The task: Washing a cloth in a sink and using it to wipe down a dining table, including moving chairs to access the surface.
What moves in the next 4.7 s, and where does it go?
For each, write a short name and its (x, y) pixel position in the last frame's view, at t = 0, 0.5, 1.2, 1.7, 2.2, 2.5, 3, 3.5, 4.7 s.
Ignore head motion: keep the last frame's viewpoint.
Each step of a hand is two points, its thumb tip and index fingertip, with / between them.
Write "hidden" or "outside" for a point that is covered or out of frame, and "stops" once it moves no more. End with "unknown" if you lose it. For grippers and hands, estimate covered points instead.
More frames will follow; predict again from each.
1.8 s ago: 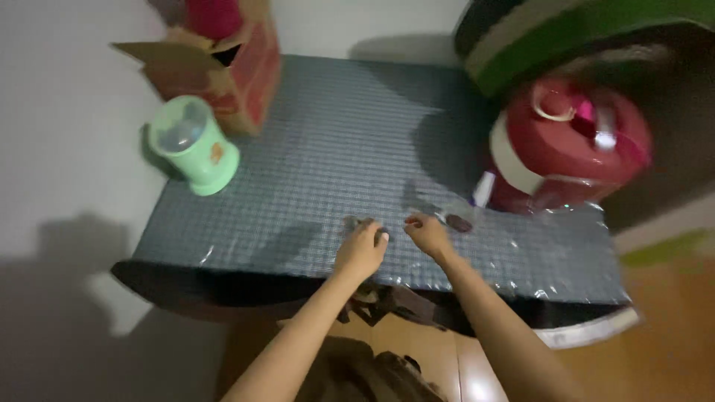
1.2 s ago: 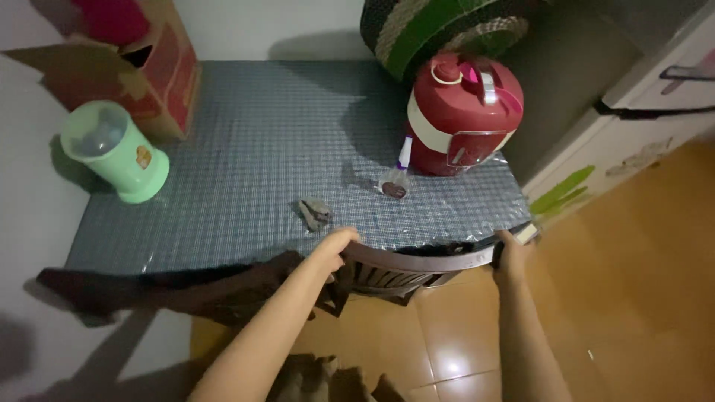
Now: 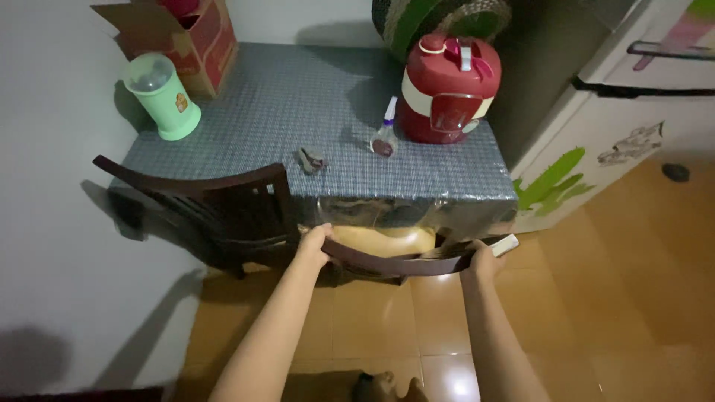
dark wooden chair with tan seat: (393, 255) (375, 311) (381, 359) (411, 394) outside outside outside outside outside
left hand: (338, 228)/(329, 223) (326, 291)/(318, 269) (330, 351)/(321, 323) (350, 393)/(336, 363) outside/(359, 394) outside outside outside/(394, 372) outside/(517, 401)
right hand: (467, 240)/(504, 242) (469, 315)/(502, 319) (483, 373)/(510, 367) outside/(546, 390) outside outside outside outside outside

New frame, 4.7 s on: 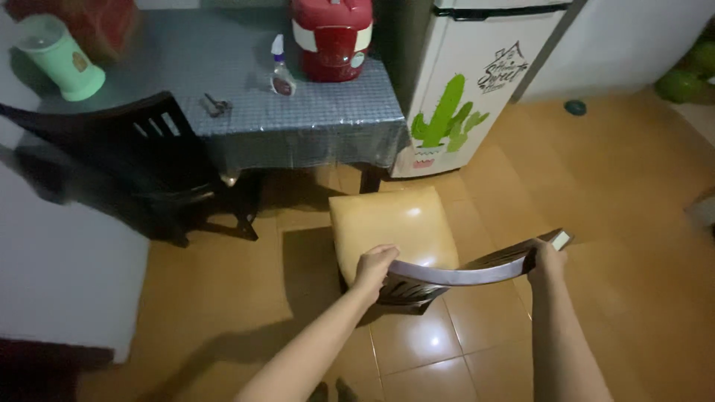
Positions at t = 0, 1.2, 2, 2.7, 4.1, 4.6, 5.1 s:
dark wooden chair with tan seat: (408, 255) (415, 260) (423, 227) stops
dark wooden chair with tan seat: (128, 159) (128, 159) (128, 159) (156, 163) (165, 222) (178, 242) (188, 275)
left hand: (397, 249)/(395, 248) (347, 245)/(348, 242) (71, 161)/(77, 170) (83, 121)/(75, 156) (84, 225)/(89, 232) (92, 269)/(94, 275) (88, 336)/(92, 339)
right hand: (518, 244)/(542, 241) (487, 248)/(531, 229) (177, 150)/(193, 144) (157, 90)/(173, 120) (165, 201)/(182, 206) (190, 235)/(206, 239) (206, 292)/(220, 284)

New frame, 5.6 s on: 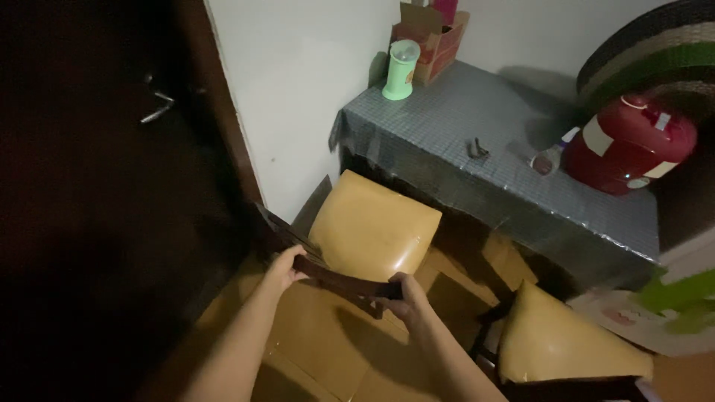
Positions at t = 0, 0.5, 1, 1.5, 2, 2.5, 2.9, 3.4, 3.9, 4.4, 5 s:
dark wooden chair with tan seat: (357, 251) (336, 257) (339, 252) (340, 249) (333, 239) stops
small clear spray bottle: (550, 157) (550, 157) (550, 157) (550, 157) (550, 157) (550, 157) (550, 157) (550, 157) (554, 160) (650, 242) (643, 215)
left hand: (310, 251)/(303, 253) (281, 245)/(274, 246) (294, 224)/(285, 226) (293, 212)/(281, 214) (341, 196)/(323, 166) (469, 188)/(468, 169) (487, 166)/(484, 153) (507, 146)/(507, 137) (506, 143)/(507, 136) (529, 162)/(533, 157) (498, 152)/(499, 147)
right hand: (377, 283)/(387, 284) (356, 274)/(362, 282) (370, 250)/(373, 255) (355, 266)/(369, 251) (405, 244)/(414, 250) (488, 204)/(503, 192) (513, 186)/(523, 180) (545, 171)/(561, 173) (540, 168)/(552, 169) (630, 254)/(664, 249) (560, 204)/(566, 198)

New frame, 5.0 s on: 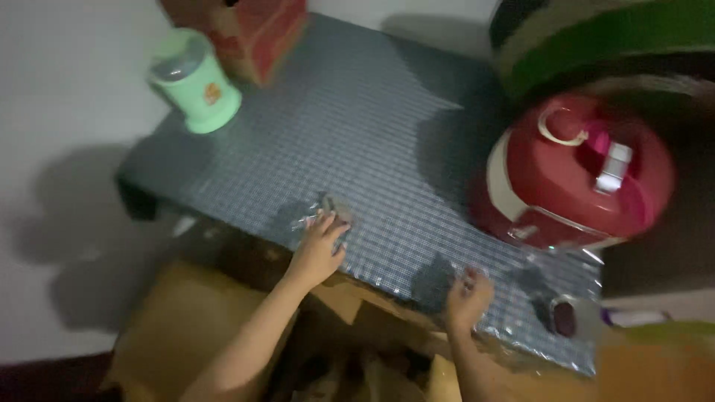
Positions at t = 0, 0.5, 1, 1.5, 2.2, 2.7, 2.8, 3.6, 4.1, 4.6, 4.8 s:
gray-purple cloth: (334, 210) (326, 212) (299, 211) (294, 210) (272, 200) (256, 199) (311, 173) (413, 123) (473, 113) (447, 58) (398, 47)
left hand: (343, 248)/(347, 232) (258, 269)/(261, 252) (289, 207)/(289, 197) (300, 204)/(289, 195) (265, 181)/(267, 170) (247, 176)/(242, 141) (248, 173)/(239, 128) (311, 114)/(310, 92) (330, 116)/(333, 103) (311, 136)/(316, 125) (295, 146)/(302, 133)
right hand: (460, 282)/(468, 272) (334, 210)/(342, 204) (301, 203)/(294, 209) (301, 190)/(306, 182) (277, 206)/(278, 189) (262, 160)/(280, 166) (317, 150)/(336, 159) (399, 129)/(417, 124) (464, 108)/(477, 109) (437, 55)/(450, 51) (386, 44)/(396, 38)

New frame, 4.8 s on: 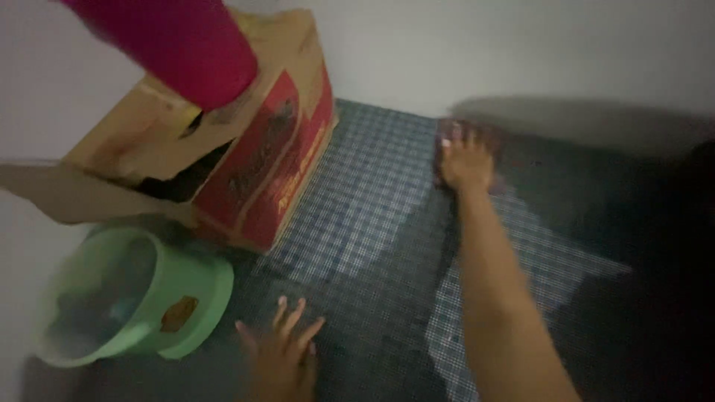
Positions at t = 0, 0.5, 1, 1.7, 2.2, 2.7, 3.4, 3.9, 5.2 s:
gray-purple cloth: (467, 147) (346, 179) (413, 231) (508, 274) (380, 253) (559, 227) (517, 162) (556, 167) (357, 260)
left hand: (315, 350)/(324, 320) (306, 362)/(318, 335) (333, 391)/(349, 366) outside (328, 398)/(351, 361) (346, 363)/(354, 346) (352, 334)/(361, 326) (334, 378)/(337, 351) outside/(336, 376)
right hand: (446, 143)/(459, 127) (326, 197)/(321, 176) (404, 260)/(398, 232) (470, 267)/(501, 252) (382, 283)/(369, 259) (524, 207)/(549, 203) (503, 171)/(488, 159) (528, 162)/(536, 159) (353, 296)/(348, 265)

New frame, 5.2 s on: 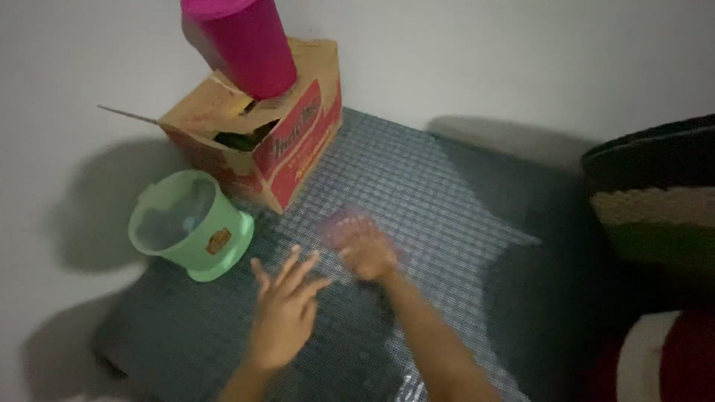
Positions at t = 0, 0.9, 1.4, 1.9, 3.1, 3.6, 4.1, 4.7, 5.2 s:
gray-purple cloth: (352, 230) (286, 260) (314, 249) (293, 272) (264, 240) (284, 279) (183, 282) (346, 230) (309, 280)
mint green lidded container: (191, 226) (191, 226) (192, 228) (190, 254) outside (2, 336) (16, 318) (181, 237) (178, 233)
left hand: (312, 300)/(334, 286) (157, 371)/(165, 334) (210, 254)/(134, 231) (212, 282)/(150, 268) outside (50, 376)/outside (84, 354)/(5, 342) (199, 264)/(142, 244) (205, 256)/(168, 229)
right hand: (346, 257)/(344, 233) (267, 283)/(272, 256) (292, 268)/(294, 244) (274, 290)/(273, 263) (250, 260)/(246, 236) (275, 304)/(269, 278) (151, 299)/(151, 270) (332, 256)/(331, 234) (304, 307)/(304, 272)

